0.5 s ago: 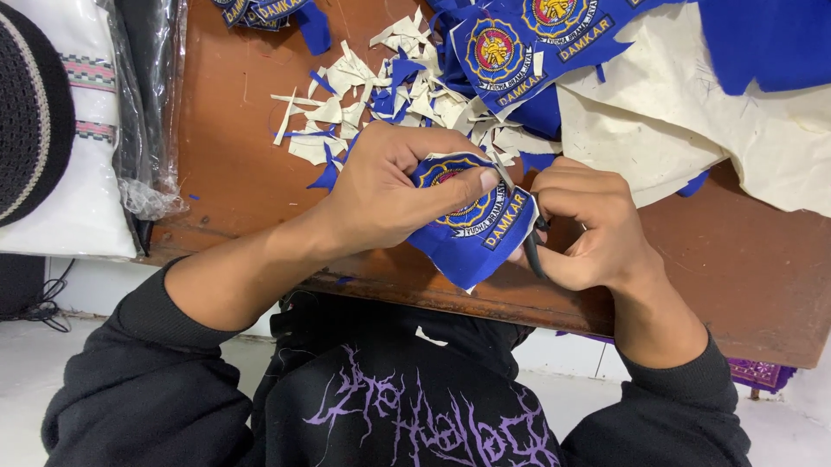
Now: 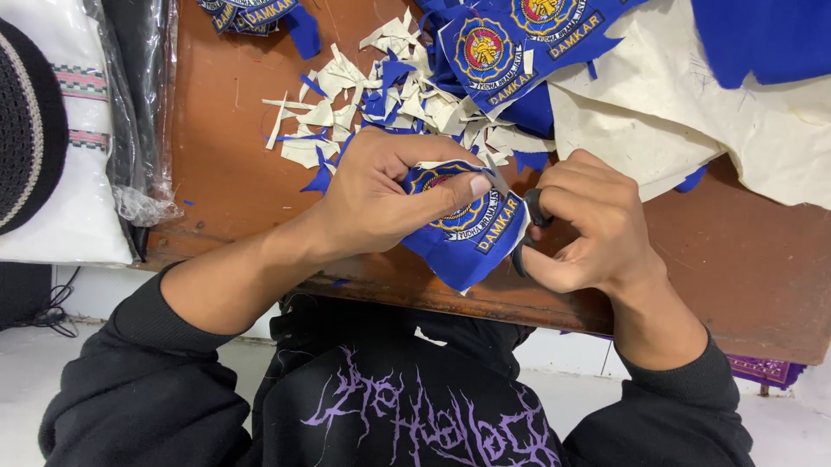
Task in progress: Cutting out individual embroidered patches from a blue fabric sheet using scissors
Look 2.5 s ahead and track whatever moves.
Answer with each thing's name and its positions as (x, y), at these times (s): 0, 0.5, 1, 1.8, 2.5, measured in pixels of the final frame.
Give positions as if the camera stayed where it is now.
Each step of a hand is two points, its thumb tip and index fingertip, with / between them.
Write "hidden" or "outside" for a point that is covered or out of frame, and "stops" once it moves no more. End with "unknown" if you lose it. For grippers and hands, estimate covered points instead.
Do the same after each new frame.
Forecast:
left hand: (483, 182)/(495, 178) (477, 172)/(498, 167) (481, 199)/(487, 158) (469, 165)/(482, 167) (469, 167)/(482, 169)
right hand: (510, 222)/(546, 239) (500, 226)/(546, 241) (487, 247)/(535, 256) (504, 250)/(526, 266) (510, 246)/(523, 266)

